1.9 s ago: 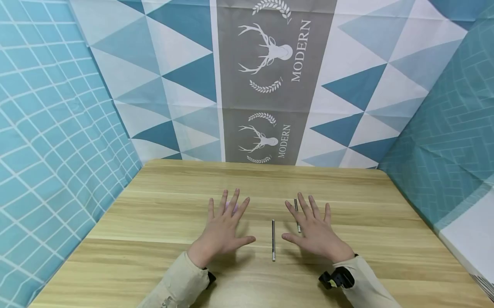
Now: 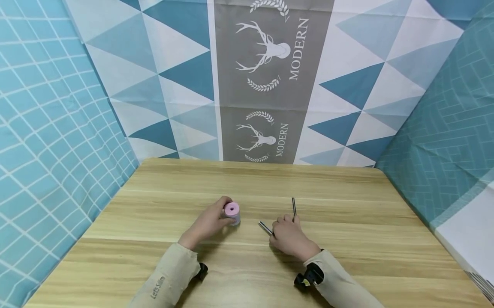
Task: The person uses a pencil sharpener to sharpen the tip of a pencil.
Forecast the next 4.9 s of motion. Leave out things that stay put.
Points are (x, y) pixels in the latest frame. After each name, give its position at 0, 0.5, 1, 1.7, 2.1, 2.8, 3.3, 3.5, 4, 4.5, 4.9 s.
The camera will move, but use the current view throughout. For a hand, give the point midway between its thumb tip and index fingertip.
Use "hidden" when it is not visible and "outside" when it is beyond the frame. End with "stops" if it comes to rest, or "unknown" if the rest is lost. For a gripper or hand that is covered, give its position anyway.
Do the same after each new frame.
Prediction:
blue and pink pencil sharpener: (232, 213) (238, 211) (246, 219) (246, 218) (247, 219) (248, 221) (250, 224) (247, 221) stops
dark striped pencil: (271, 234) (278, 216) (277, 212) (274, 214) (272, 218) (273, 222) (274, 226) (271, 222) (271, 222) (271, 223) (270, 218)
left hand: (230, 213) (236, 210) (244, 216) (243, 212) (246, 216) (248, 218) (250, 222) (247, 219) (246, 217) (247, 219) (244, 215)
right hand: (271, 239) (277, 222) (276, 216) (270, 217) (266, 221) (259, 223) (262, 228) (258, 227) (259, 228) (258, 227) (263, 220)

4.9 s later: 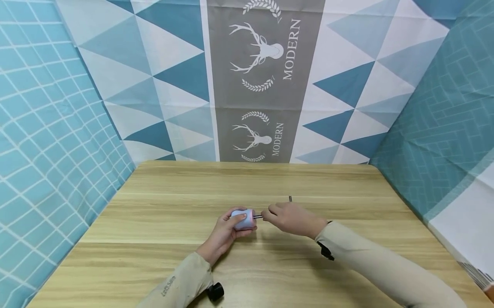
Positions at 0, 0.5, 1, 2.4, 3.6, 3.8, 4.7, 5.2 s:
right hand: (261, 219) (258, 224) (255, 224) (257, 219) (259, 222) (261, 221) (255, 224) (255, 227)

